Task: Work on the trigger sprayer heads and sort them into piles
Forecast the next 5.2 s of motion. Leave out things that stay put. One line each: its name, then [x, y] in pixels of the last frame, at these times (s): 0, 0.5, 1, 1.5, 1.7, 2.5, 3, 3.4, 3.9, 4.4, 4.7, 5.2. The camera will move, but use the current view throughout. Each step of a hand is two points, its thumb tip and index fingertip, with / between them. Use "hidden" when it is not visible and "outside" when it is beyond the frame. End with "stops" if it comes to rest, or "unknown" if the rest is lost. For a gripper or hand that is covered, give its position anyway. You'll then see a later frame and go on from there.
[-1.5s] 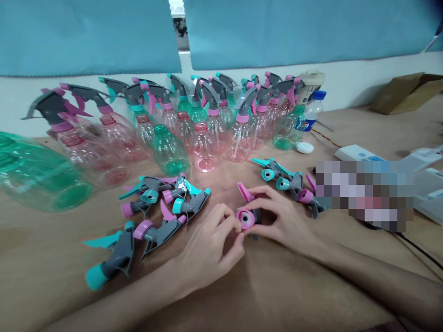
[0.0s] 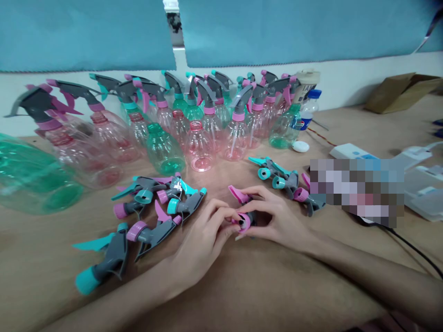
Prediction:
pink and grey trigger sprayer head: [248, 217] [247, 219] [246, 214] [246, 216] [246, 213] [250, 206] [245, 220] [246, 225] [248, 215] stops
small white sealing washer: [243, 221] [241, 223] [228, 210] [221, 228] [222, 225] [226, 218] [234, 227] [239, 226] [247, 221] [247, 218] stops
left hand: [233, 224]/[239, 224] [230, 219]/[239, 227] [223, 209]/[223, 218] [230, 208]/[229, 219] [223, 216]/[234, 215] [231, 218]/[235, 210] [236, 228]/[230, 227] [233, 224]/[238, 220] [237, 237]/[250, 218] [240, 248]/[251, 229] [240, 244]/[251, 230] [234, 233]/[241, 221]
right hand: [239, 236]/[235, 218] [238, 240]/[234, 220] [239, 231]/[236, 211] [238, 236]/[233, 214] [239, 230]/[235, 210] [243, 224]/[239, 205] [238, 241]/[232, 219] [238, 247]/[232, 223] [242, 232]/[238, 214] stops

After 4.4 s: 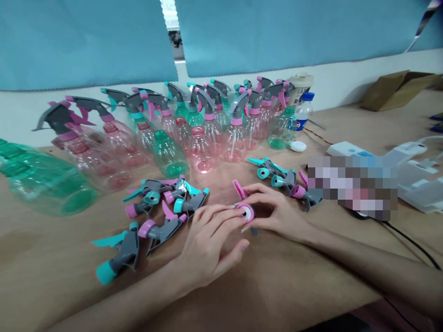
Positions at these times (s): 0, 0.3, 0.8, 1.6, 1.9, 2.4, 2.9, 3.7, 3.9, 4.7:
pink and grey trigger sprayer head: [248, 209] [248, 210] [248, 209] [246, 219] [247, 216] [248, 218] [247, 220] [242, 203] [224, 194] [154, 208]
small white sealing washer: [247, 213] [248, 214] [246, 213] [244, 224] [245, 219] [246, 223] [245, 224] [238, 209] [215, 201] hidden
left hand: [241, 240]/[250, 223] [241, 236]/[250, 223] [236, 227]/[242, 216] [239, 236]/[244, 229] [240, 232]/[246, 215] [238, 234]/[244, 226] [242, 242]/[252, 228] [237, 247]/[245, 238] [235, 287]/[239, 283] [226, 265]/[228, 264]
right hand: [243, 227]/[238, 208] [244, 226]/[238, 209] [243, 225]/[238, 209] [243, 234]/[237, 218] [243, 231]/[238, 215] [243, 234]/[237, 217] [243, 234]/[238, 218] [237, 221]/[232, 208] [214, 215]/[210, 198] [188, 218]/[179, 194]

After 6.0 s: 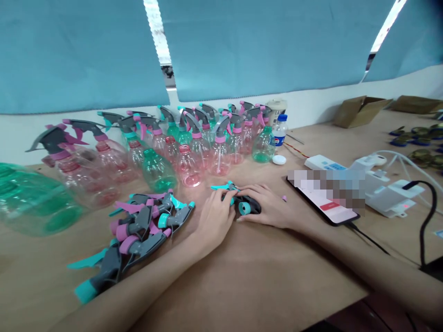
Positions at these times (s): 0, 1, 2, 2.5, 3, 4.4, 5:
teal and grey trigger sprayer head: [228, 191] [226, 228] [215, 223] [223, 218] [227, 225] [228, 223] [227, 230]
teal and grey trigger sprayer head: [249, 205] [252, 202] [236, 194] stops
small white sealing washer: hidden hidden [207, 224] [219, 222] [217, 228] [221, 225] [218, 235]
left hand: [229, 206]/[237, 194] [209, 243]/[225, 234] [210, 234]/[204, 220] [210, 236]/[213, 227] [210, 240]/[218, 231] [212, 244]/[222, 228] [212, 247]/[219, 240]
right hand: [239, 221]/[235, 197] [241, 214]/[237, 194] [215, 241]/[209, 221] [221, 230]/[215, 218] [221, 235]/[213, 224] [223, 237]/[215, 223] [222, 242]/[213, 228]

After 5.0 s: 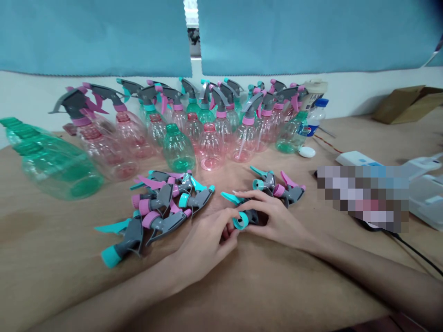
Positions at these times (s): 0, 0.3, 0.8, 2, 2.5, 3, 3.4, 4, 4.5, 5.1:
teal and grey trigger sprayer head: [248, 217] [248, 218] [248, 218] [248, 218] [248, 216] [250, 208] [249, 209] [249, 209] [248, 213] [245, 220]
small white sealing washer: [239, 220] [239, 221] [239, 222] [237, 224] [231, 219] [224, 213] [225, 214] [226, 210] [231, 211] [239, 221]
left hand: [233, 232]/[242, 225] [234, 234]/[241, 228] [233, 235]/[240, 230] [236, 233]/[235, 232] [233, 238]/[233, 243] [228, 214]/[222, 220] [234, 216]/[223, 219] [230, 210]/[228, 210] [229, 212]/[234, 214] [237, 223]/[237, 218]
right hand: [243, 227]/[235, 213] [243, 228]/[235, 214] [242, 229]/[234, 215] [242, 228]/[235, 214] [242, 225]/[235, 212] [246, 219]/[239, 206] [245, 220]/[239, 206] [244, 221]/[238, 207] [241, 227]/[236, 210] [241, 234]/[233, 216]

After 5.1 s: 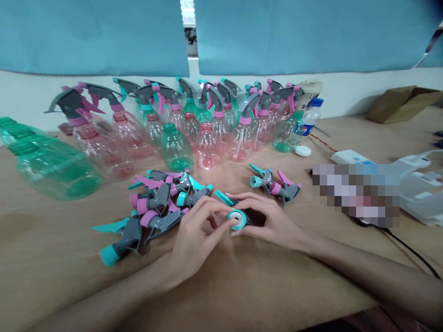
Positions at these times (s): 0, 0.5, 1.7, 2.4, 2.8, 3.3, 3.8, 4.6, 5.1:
teal and grey trigger sprayer head: [242, 218] [243, 216] [244, 214] [241, 213] [228, 192] [203, 185] [206, 181] stops
teal and grey trigger sprayer head: [263, 180] [263, 180] [263, 180] [263, 180] [263, 180] [263, 180] [262, 180] [259, 180] [244, 194]
small white sealing washer: [236, 219] [240, 218] [242, 217] [238, 216] [225, 194] [198, 185] [205, 182] stops
left hand: [234, 221]/[234, 215] [239, 236]/[246, 226] [239, 240]/[246, 227] [228, 233]/[236, 227] [203, 250]/[204, 254] [207, 255]/[207, 259] [207, 249]/[205, 256] [240, 218]/[241, 223] [236, 211]/[238, 198]
right hand: [238, 231]/[230, 214] [241, 227]/[232, 213] [239, 230]/[232, 212] [237, 228]/[231, 212] [217, 210]/[217, 196] [186, 200]/[184, 184] [217, 201]/[211, 173] [252, 188]/[253, 183] [243, 205]/[238, 194]

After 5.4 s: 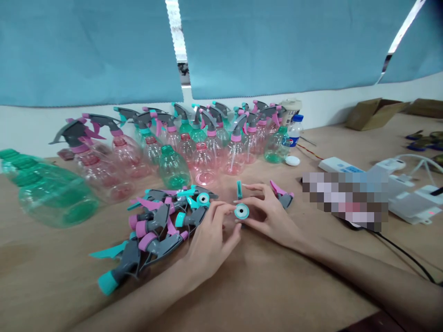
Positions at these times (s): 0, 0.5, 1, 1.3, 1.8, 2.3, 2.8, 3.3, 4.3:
small white sealing washer: [242, 212] [241, 212] [241, 213] [241, 212] [241, 213] [237, 217] [236, 219] [234, 254] [237, 253]
left hand: [236, 226]/[237, 213] [236, 226]/[242, 214] [235, 226]/[240, 212] [233, 225]/[240, 211] [232, 223]/[242, 212] [233, 226]/[239, 216] [233, 228]/[237, 222] [234, 228]/[240, 227] [251, 272]/[237, 251]

